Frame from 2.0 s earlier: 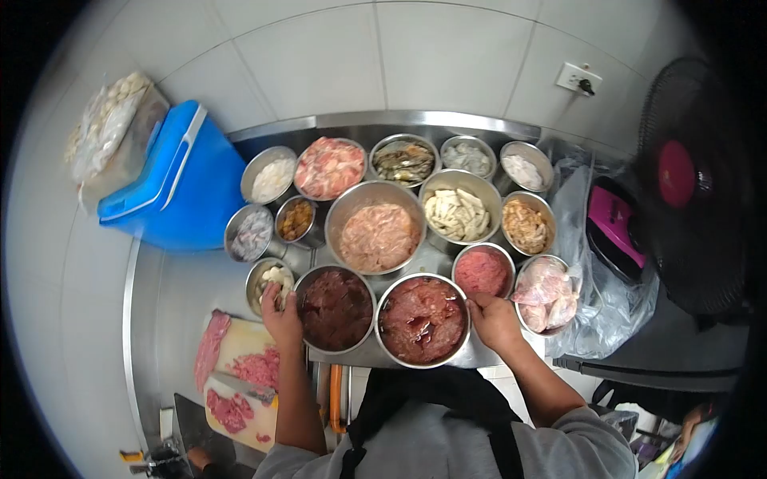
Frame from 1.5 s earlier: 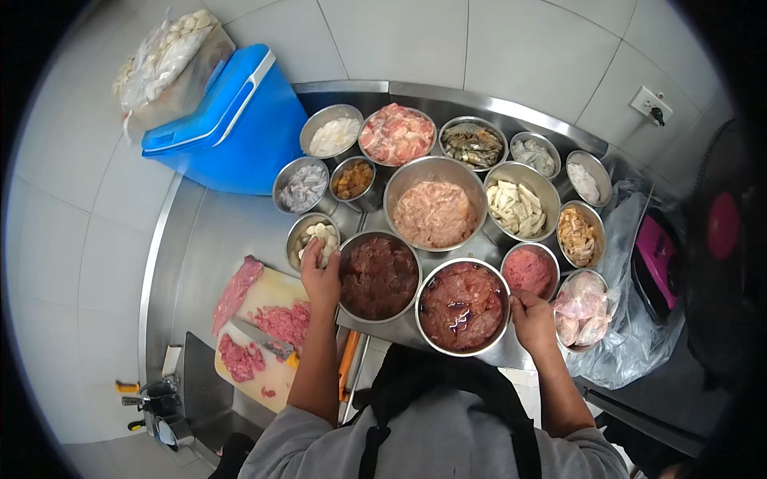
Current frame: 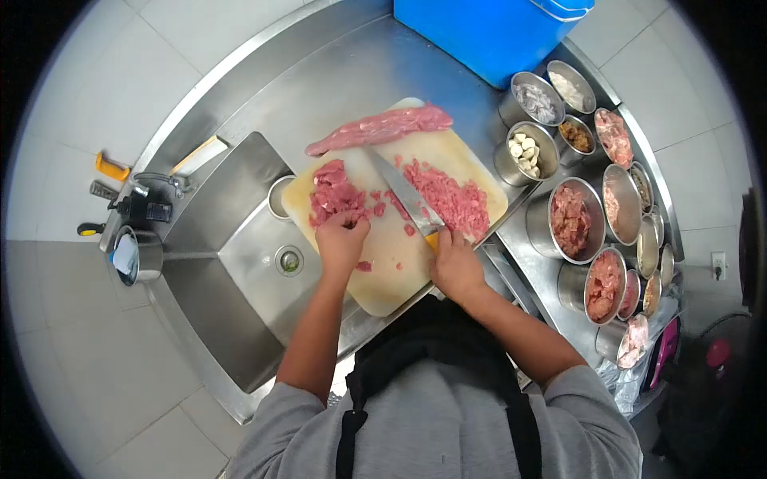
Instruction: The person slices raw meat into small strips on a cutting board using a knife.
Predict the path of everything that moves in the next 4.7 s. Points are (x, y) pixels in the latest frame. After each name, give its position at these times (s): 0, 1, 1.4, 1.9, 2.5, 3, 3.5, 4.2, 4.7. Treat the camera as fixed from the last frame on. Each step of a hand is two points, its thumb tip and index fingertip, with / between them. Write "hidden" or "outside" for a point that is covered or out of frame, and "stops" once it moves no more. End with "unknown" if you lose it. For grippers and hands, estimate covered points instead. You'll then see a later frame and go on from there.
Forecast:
yellow-handled kitchen knife: (411, 201) (425, 214) (410, 216) (407, 209) (417, 231) (434, 235) (430, 240) (409, 231) (423, 253)
small bunch of raw meat strips: (349, 218) (393, 212) (387, 209) (384, 206) (380, 209) (392, 214) (393, 219) (382, 222) (373, 222)
left hand: (368, 222)/(363, 218) (399, 217)/(400, 214) (396, 220)/(396, 217) (393, 224)/(394, 220) (374, 209)/(377, 204) (385, 216)/(387, 210) (387, 217)/(387, 213) (375, 225)/(377, 224) (353, 253)/(359, 247)
right hand: (441, 254)/(446, 233) (457, 256)/(462, 253) (445, 262)/(449, 259) (443, 258)/(447, 254) (451, 271)/(459, 269) (469, 276)/(477, 274) (465, 277)/(470, 275) (446, 272)/(449, 270) (453, 289)/(461, 283)

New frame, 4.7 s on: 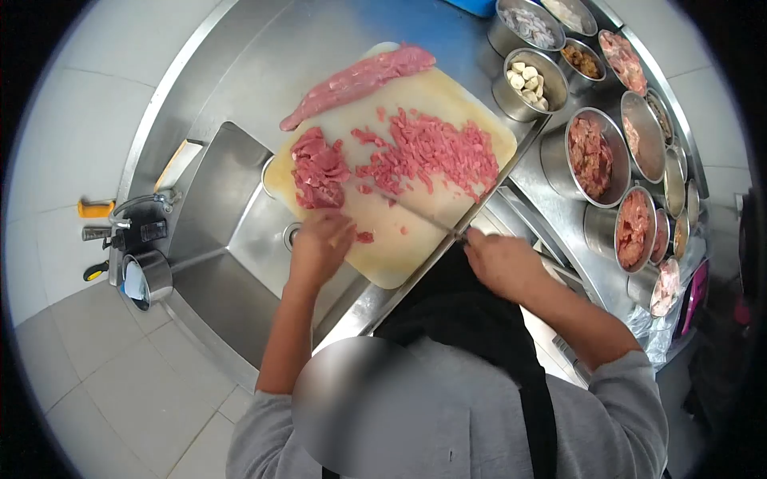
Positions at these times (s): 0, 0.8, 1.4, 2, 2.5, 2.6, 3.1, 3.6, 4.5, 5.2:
yellow-handled kitchen knife: (424, 217) (424, 196) (436, 178) (461, 98) (451, 108) (452, 109) (463, 103) (439, 121) (414, 163) (460, 145)
small bunch of raw meat strips: (364, 189) (397, 185) hidden hidden hidden hidden hidden hidden hidden hidden
handful of raw meat strips: hidden hidden hidden hidden hidden hidden hidden hidden (330, 156) (379, 185)
left hand: (349, 228)/(354, 220) (393, 189)/(394, 184) (365, 188)/(363, 174) (491, 191)/(510, 172) (443, 180)/(441, 174) (470, 202)/(474, 192) (480, 196)/(485, 190) (409, 173)/(406, 155) (338, 175)/(332, 153) (365, 174)/(363, 161)
right hand: (466, 251)/(475, 243) (470, 236)/(476, 233) (490, 213)/(492, 205) (511, 144)/(517, 139) (508, 147)/(507, 139) (505, 151)/(502, 140) (512, 153)/(504, 136) (489, 164)/(492, 153) (459, 195)/(466, 189) (502, 198)/(510, 195)

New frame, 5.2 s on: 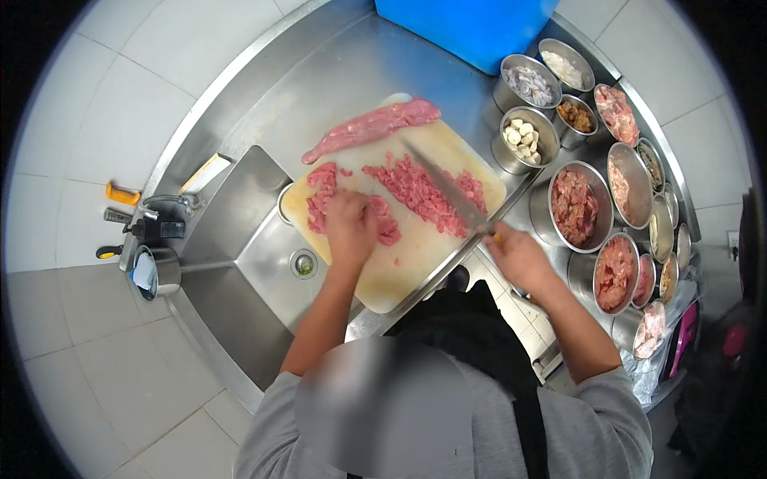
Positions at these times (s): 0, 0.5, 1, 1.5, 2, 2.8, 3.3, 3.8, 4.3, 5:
yellow-handled kitchen knife: (453, 193) (411, 216) (416, 221) (410, 223) (405, 222) (411, 222) (416, 229) (418, 225) (408, 224) (417, 241)
handful of raw meat strips: (382, 222) (385, 226) (387, 226) (386, 226) (386, 228) (387, 227) (387, 228) (388, 230) (390, 234) (392, 236)
left hand: (372, 210)/(371, 200) (382, 212)/(381, 206) (381, 213)/(380, 206) (376, 212)/(377, 205) (378, 214)/(378, 210) (376, 217)/(377, 212) (376, 219)/(377, 214) (378, 222)/(379, 218) (383, 229)/(383, 224) (386, 234)/(387, 227)
right hand: (485, 240)/(494, 238) (453, 252)/(457, 245) (457, 258)/(458, 252) (450, 255)/(450, 249) (445, 256)/(443, 248) (453, 255)/(453, 246) (453, 261)/(457, 254) (462, 258)/(458, 248) (450, 256)/(453, 252) (463, 278)/(460, 267)

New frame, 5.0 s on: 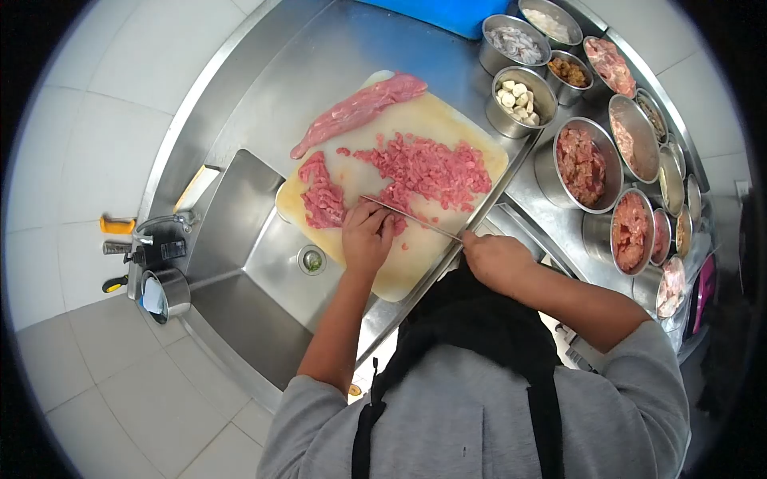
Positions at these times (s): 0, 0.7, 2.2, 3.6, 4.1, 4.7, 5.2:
yellow-handled kitchen knife: (422, 222) (399, 210) (433, 220) (401, 223) (427, 198) stops
handful of raw meat strips: (394, 220) (395, 224) (391, 223) (395, 233) (405, 208) (392, 210) (389, 207)
left hand: (388, 218)/(388, 211) (388, 222)/(388, 217) (383, 226)/(382, 220) (390, 239)/(391, 230) (391, 215)/(392, 205) (387, 219)/(386, 211) (398, 210)/(395, 210)
right hand: (475, 254)/(470, 243) (453, 239)/(454, 231) (486, 250)/(489, 241) (454, 250)/(454, 244) (472, 222)/(474, 215) (474, 223)/(475, 219) (478, 229)/(482, 220)

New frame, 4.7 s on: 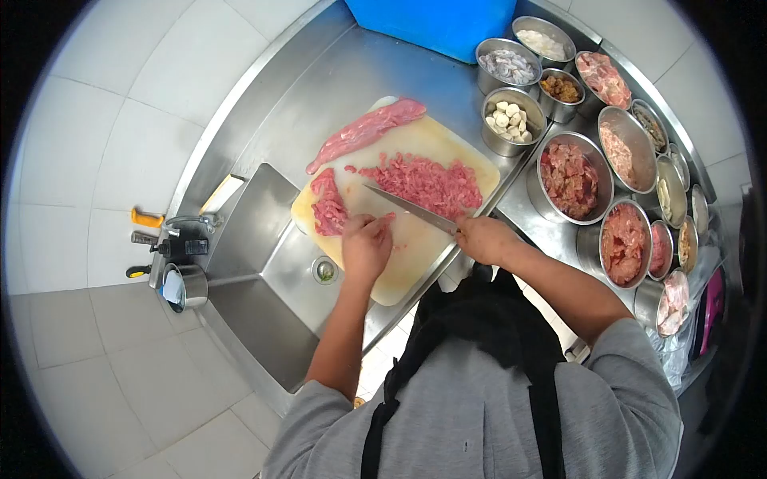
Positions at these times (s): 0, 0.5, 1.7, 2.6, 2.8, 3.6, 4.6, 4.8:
yellow-handled kitchen knife: (419, 212) (423, 212) (667, 348) (523, 273) (541, 322) (570, 424) (462, 232) (422, 225)
handful of raw meat strips: (386, 220) (386, 218) (373, 230) stops
left hand: (382, 228)/(382, 221) (393, 222)/(391, 221) (592, 388)/(591, 387) (455, 323)/(456, 319) (522, 337)/(527, 336) outside/(611, 469) (395, 271)/(383, 255) (384, 239)/(379, 224)
right hand: (461, 234)/(465, 231) (463, 239)/(469, 232) (652, 394)/(653, 396) (534, 305)/(534, 288) (549, 348)/(551, 334) (554, 441)/(557, 432) (501, 274)/(511, 261) (457, 256)/(469, 248)

